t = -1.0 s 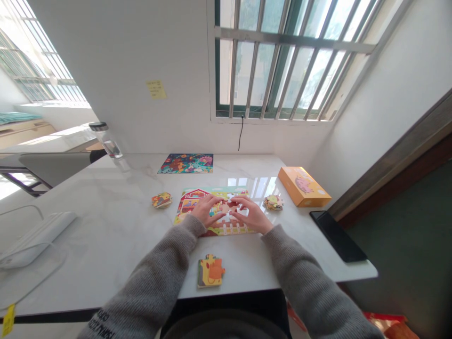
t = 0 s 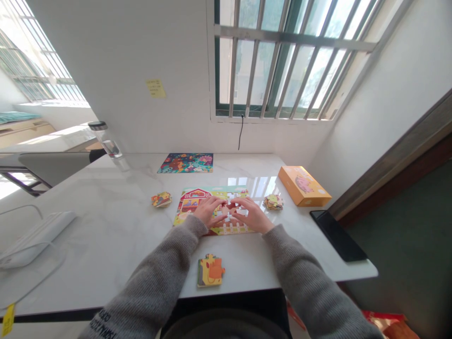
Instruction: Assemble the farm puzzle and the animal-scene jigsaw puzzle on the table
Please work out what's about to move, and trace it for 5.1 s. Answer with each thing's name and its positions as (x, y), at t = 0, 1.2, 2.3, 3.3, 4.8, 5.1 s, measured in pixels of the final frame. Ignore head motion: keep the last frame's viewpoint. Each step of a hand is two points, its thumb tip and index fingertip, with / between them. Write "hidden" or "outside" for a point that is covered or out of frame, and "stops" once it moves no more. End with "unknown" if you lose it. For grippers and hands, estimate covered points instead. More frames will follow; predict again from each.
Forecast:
pink and brown cow-patterned puzzle piece: (230, 205) (226, 213) (229, 208) (229, 206) (240, 212) (249, 211)
left hand: (226, 215)/(228, 203) (219, 222)/(219, 212) (223, 216)/(225, 206) (223, 212)/(225, 202) (237, 217)/(237, 212) (234, 216)/(237, 209)
right hand: (233, 214)/(229, 203) (234, 215)/(228, 216) (232, 210)/(228, 204) (232, 210)/(232, 199) (246, 218)/(239, 208) (253, 216)/(246, 209)

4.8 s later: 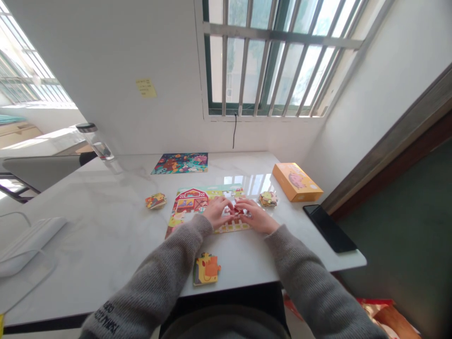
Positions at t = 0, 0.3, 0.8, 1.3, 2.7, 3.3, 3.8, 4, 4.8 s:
pink and brown cow-patterned puzzle piece: (234, 210) (243, 209) (235, 204) (225, 203) (224, 204) (224, 203) (228, 198) (227, 200) (224, 206)
left hand: (232, 216)/(232, 211) (230, 215)/(232, 208) (219, 206)/(222, 203) (216, 206)/(220, 205) (216, 206)/(218, 207) (218, 209)/(222, 205) (217, 208)/(219, 200) (220, 206)/(221, 201) (225, 204)/(224, 205)
right hand: (240, 216)/(233, 207) (247, 214)/(241, 207) (241, 207)/(236, 205) (233, 205)/(229, 206) (234, 205)/(228, 206) (234, 205)/(227, 204) (233, 201)/(228, 198) (231, 196)/(232, 199) (226, 213)/(220, 203)

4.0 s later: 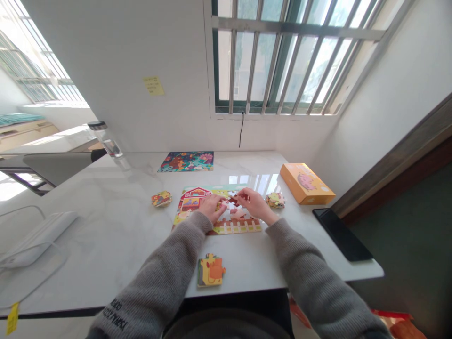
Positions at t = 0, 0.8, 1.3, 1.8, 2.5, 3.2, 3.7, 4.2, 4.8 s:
left hand: (225, 206)/(226, 201) (230, 205)/(229, 206) (222, 202)/(225, 201) (224, 208)/(227, 206) (226, 211)/(230, 205) (234, 216)/(239, 208) (237, 218)/(242, 208) stops
right hand: (237, 197)/(238, 199) (231, 213)/(225, 203) (239, 206)/(234, 200) (240, 205)/(236, 201) (243, 205)/(236, 202) (252, 211)/(240, 207) (250, 212)/(239, 208) (250, 216)/(241, 214) (250, 216)/(241, 214)

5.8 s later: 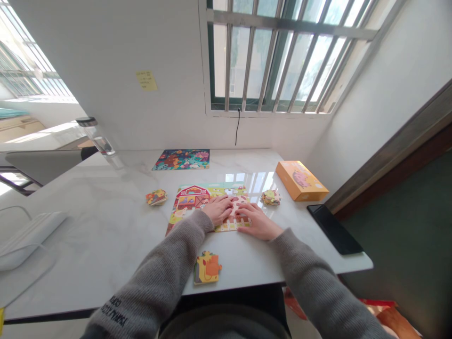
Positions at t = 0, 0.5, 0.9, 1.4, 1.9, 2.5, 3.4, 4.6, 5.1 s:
yellow-green puzzle piece: (270, 196) (270, 196) (270, 194) (270, 196) (239, 205) (222, 199) (218, 207) (216, 212) (215, 213)
left hand: (231, 210)/(234, 207) (232, 216)/(236, 204) (227, 211)/(231, 209) (226, 212)/(231, 210) (229, 218)/(232, 199) (220, 209)/(221, 198) (216, 215)/(215, 204) (208, 213)/(210, 212) (214, 214)/(216, 213)
right hand: (239, 229)/(235, 215) (239, 229)/(233, 210) (273, 198)/(266, 191) (277, 199)/(274, 195) (248, 213)/(241, 201) (247, 204)/(239, 190) (230, 209)/(223, 202) (223, 216)/(220, 216) (225, 215)/(221, 217)

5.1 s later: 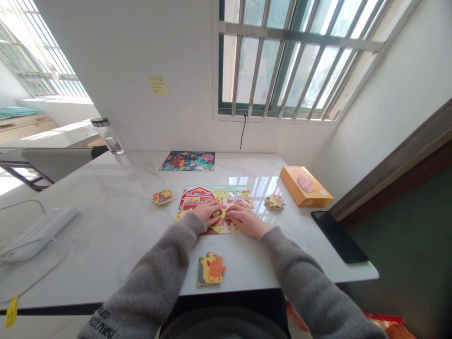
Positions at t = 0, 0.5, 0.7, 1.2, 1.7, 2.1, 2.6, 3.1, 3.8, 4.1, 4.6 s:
green and pink puzzle piece: (275, 201) (273, 200) (277, 201) (276, 200) (234, 212) (230, 212) (217, 216) (194, 218) (193, 219) stops
left hand: (218, 216)/(220, 215) (220, 218)/(221, 216) (220, 218)/(221, 216) (220, 216)/(223, 211) (230, 222)/(232, 213) (228, 222)/(228, 214) (190, 215)/(195, 215) (187, 217)/(189, 213) (186, 216)/(189, 217) (190, 220)/(194, 219) (189, 220)/(194, 219)
right hand: (229, 217)/(225, 219) (274, 200)/(270, 197) (279, 204)/(277, 201) (276, 206)/(275, 198) (241, 222)/(234, 212) (238, 221)/(233, 217) (224, 225)/(218, 220) (202, 220)/(197, 217) (201, 221)/(195, 218) (201, 221)/(194, 218) (230, 214)/(222, 209)

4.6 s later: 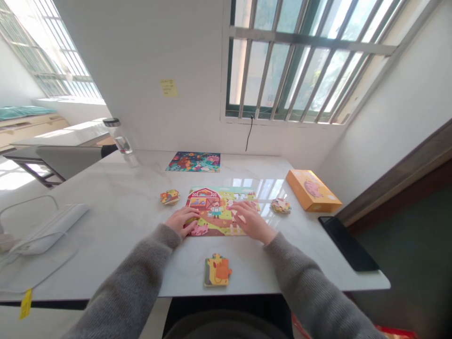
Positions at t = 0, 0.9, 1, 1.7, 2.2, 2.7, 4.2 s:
pink spotted puzzle piece: (281, 204) (281, 204) (283, 203) (236, 209) (237, 216) (239, 215) (255, 216)
left hand: (196, 221)/(200, 219) (196, 221)/(199, 219) (195, 221)/(199, 219) (229, 216)/(235, 205) (233, 223)/(232, 214) (234, 224)/(233, 215) (247, 223)/(253, 220)
right hand: (237, 215)/(229, 210) (285, 209)/(283, 205) (286, 208)/(284, 201) (240, 217)/(236, 201) (241, 222)/(237, 211) (243, 223)/(240, 208) (263, 220)/(256, 218)

